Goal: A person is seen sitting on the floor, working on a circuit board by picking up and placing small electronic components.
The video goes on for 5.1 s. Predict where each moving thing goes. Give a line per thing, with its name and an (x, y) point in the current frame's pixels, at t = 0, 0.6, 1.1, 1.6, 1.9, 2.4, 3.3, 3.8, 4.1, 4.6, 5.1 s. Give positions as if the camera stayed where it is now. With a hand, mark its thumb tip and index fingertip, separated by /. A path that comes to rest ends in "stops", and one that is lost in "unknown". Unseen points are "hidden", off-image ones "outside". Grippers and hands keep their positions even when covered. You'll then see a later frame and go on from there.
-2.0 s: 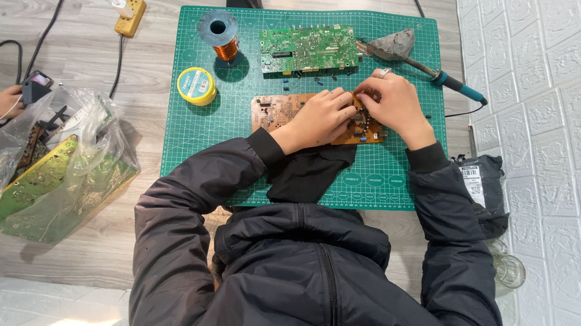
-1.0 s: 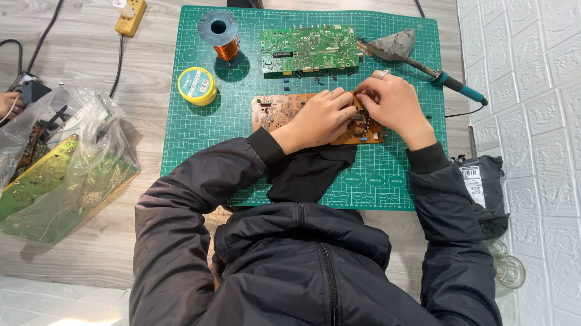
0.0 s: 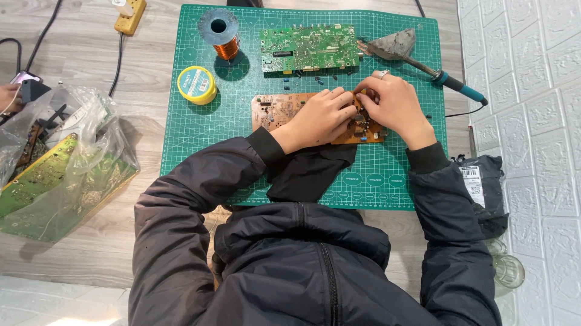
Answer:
small blue capacitor: hidden hidden hidden hidden hidden hidden (358, 90) (360, 84) (362, 80) (365, 73) (365, 73)
right hand: (361, 95)/(360, 91) (358, 94)/(357, 92) (361, 94)/(356, 93) (361, 92)/(358, 89) (364, 91)/(357, 94) (365, 93)/(359, 88) (363, 91)/(361, 90) (366, 84)/(358, 82) (362, 86)/(361, 85) (357, 109)/(361, 108) (356, 113)/(357, 109)

